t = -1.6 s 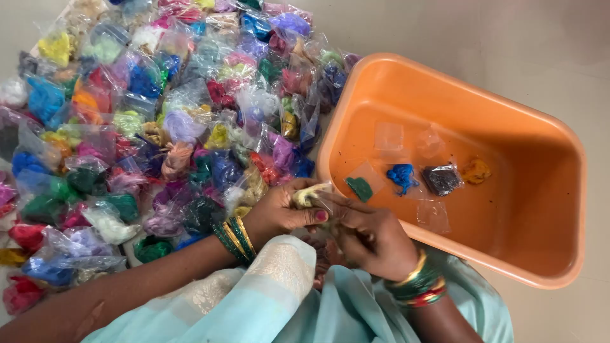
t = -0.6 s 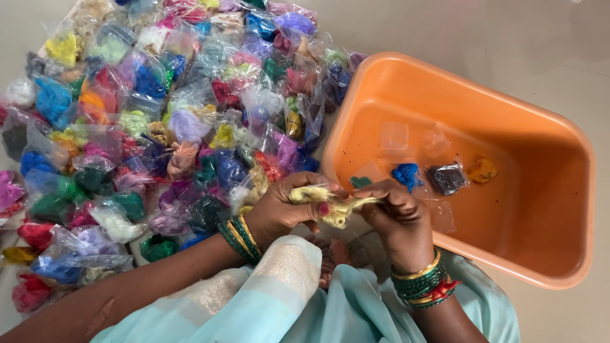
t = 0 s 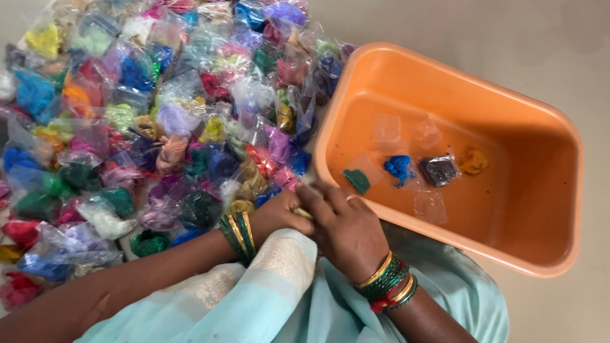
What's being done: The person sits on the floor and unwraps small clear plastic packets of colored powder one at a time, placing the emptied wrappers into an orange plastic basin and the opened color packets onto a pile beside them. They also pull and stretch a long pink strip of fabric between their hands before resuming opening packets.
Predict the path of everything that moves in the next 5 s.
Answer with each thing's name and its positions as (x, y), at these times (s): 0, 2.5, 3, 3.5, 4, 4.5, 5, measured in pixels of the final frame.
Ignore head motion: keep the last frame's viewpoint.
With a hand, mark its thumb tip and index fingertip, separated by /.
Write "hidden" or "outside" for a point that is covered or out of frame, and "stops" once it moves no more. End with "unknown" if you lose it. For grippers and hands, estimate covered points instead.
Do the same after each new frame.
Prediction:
pale yellow thread bundle: (302, 212) hidden hidden (11, 307) stops
orange thread packet: (473, 161) (473, 161) (510, 146) (343, 172) (328, 193) (316, 197) (97, 262)
right hand: (311, 226)/(301, 187) (486, 188)/(478, 153) (504, 154)/(512, 143) (355, 196)/(372, 161) (349, 215)/(333, 199) (321, 234)/(337, 202) (411, 184)/(409, 176)

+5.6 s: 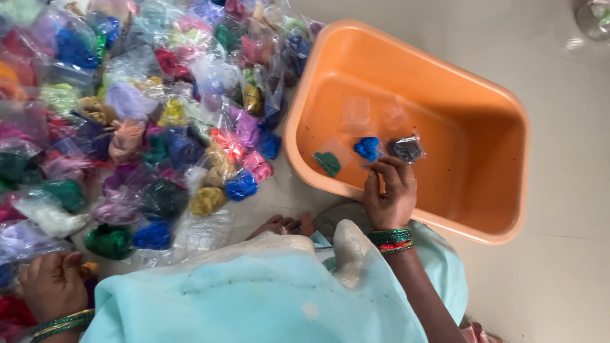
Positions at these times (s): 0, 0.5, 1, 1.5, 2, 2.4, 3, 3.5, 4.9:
orange thread packet: (88, 270) (71, 260) stops
purple thread bundle: (17, 331) (17, 331) (83, 324) outside (177, 80) (272, 127) (313, 188) (336, 175) hidden
left hand: (77, 259)/(73, 270) (15, 305)/outside (110, 302)/(92, 308) outside outside/(113, 8) (254, 76)/(252, 86) (331, 224)/(344, 150) (306, 203)/(303, 179) (285, 235)/(293, 224)
right hand: (373, 173)/(373, 166) (367, 176)/(368, 170) (368, 175)/(368, 170) (360, 179)/(361, 171) (340, 186)/(334, 161) (293, 184)/(280, 181) (329, 185)/(321, 197) (404, 152)/(381, 164) (330, 180)/(310, 155)

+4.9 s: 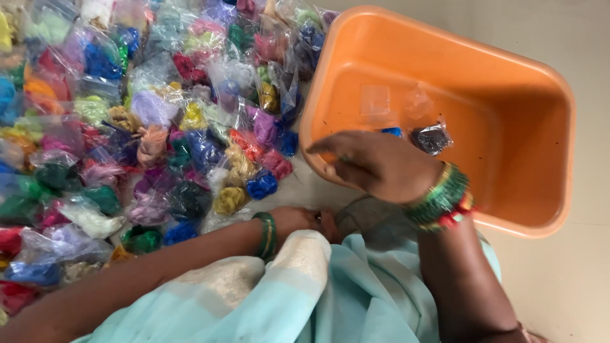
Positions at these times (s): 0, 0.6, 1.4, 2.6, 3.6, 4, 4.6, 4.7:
peach-pink thread bundle: hidden (311, 124) (307, 143) (306, 166) (298, 158) (303, 160) (310, 154) (312, 156)
left hand: (308, 235)/(315, 223) (286, 111)/(283, 110) (270, 140)/(274, 141) (305, 149)/(314, 138) (298, 148)/(303, 148) (303, 149)/(306, 146) (304, 161)/(298, 146) (304, 158)/(302, 144)
right hand: (339, 180)/(319, 156) (332, 151)/(320, 145) (343, 154)/(333, 138) (328, 155)/(334, 146) (320, 154)/(317, 138) (318, 155)/(323, 141) (319, 162)/(322, 141) (325, 156)/(326, 141)

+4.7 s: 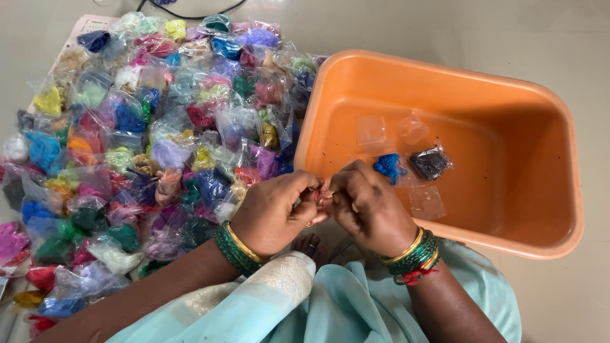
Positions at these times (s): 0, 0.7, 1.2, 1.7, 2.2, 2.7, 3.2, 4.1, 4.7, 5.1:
peach-pink thread bundle: (321, 201) (323, 214) (313, 206) (315, 197) (321, 205) (309, 205) (318, 196) (302, 201) (318, 198) (311, 197)
left hand: (315, 203)/(312, 190) (313, 214)/(313, 204) (314, 212)/(300, 203) (307, 195)/(305, 193) (314, 204)/(314, 199) (308, 194)/(309, 197) (297, 184)/(306, 178) (286, 179)/(278, 157) (304, 203)/(316, 197) (308, 197)/(312, 192)
right hand: (334, 201)/(334, 187) (335, 200)/(333, 195) (320, 207)/(316, 192) (331, 199)/(333, 186) (344, 189)/(337, 186) (329, 201)/(327, 191) (364, 186)/(360, 175) (330, 204)/(314, 191) (379, 172)/(379, 149) (321, 205)/(326, 192)

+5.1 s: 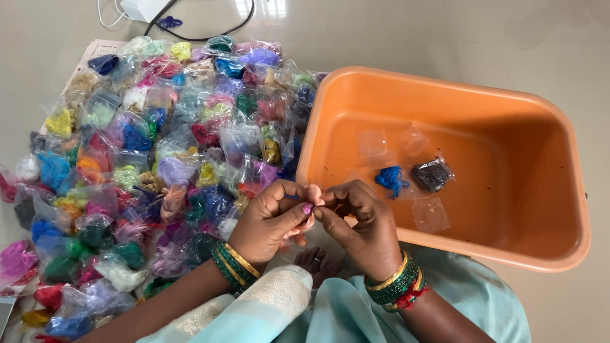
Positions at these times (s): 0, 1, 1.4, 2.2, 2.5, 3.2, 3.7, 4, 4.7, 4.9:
peach-pink thread bundle: (310, 205) (319, 209) (315, 220) (301, 211) (303, 209) (302, 200) (308, 202) (311, 207) (338, 206) (335, 195)
left hand: (307, 206)/(311, 200) (310, 213)/(317, 204) (307, 219)/(316, 211) (290, 201)/(298, 205) (296, 203)/(297, 207) (287, 196)/(294, 199) (292, 201)/(295, 201) (286, 198)/(293, 197) (302, 217)/(300, 214) (275, 193)/(272, 190)
right hand: (320, 213)/(325, 200) (333, 222)/(326, 208) (331, 229)/(322, 215) (317, 216)/(312, 206) (316, 213)/(314, 201) (325, 206)/(322, 200) (328, 203)/(323, 196) (346, 212)/(334, 205) (397, 178)/(381, 185) (425, 169)/(412, 179)

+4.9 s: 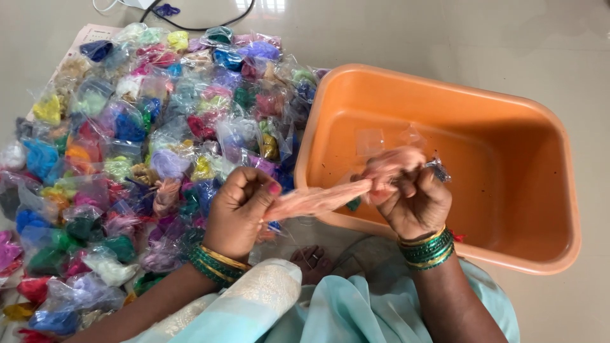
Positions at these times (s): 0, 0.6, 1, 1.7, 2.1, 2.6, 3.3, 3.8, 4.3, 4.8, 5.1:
peach-pink thread bundle: (338, 193) (298, 206) (315, 184) (304, 201) (273, 196) (318, 208) (326, 205) (280, 197) (277, 200) (311, 197) (276, 204)
left hand: (277, 189)/(275, 186) (299, 210)/(297, 188) (287, 199)/(283, 190) (250, 173)/(276, 199) (283, 186)/(291, 195) (271, 185)/(287, 200) (281, 199)/(291, 197) (294, 207)/(297, 199) (297, 210)/(295, 205) (286, 204)/(284, 201) (304, 218)/(302, 206)
right hand: (429, 171)/(415, 180) (308, 236)/(309, 170) (335, 193)/(329, 199) (373, 208)/(360, 199) (369, 203)/(364, 169) (442, 182)/(425, 170) (432, 187)/(422, 162) (329, 230)/(317, 217) (365, 205)/(361, 161) (439, 181)/(421, 167) (339, 211)/(332, 170)

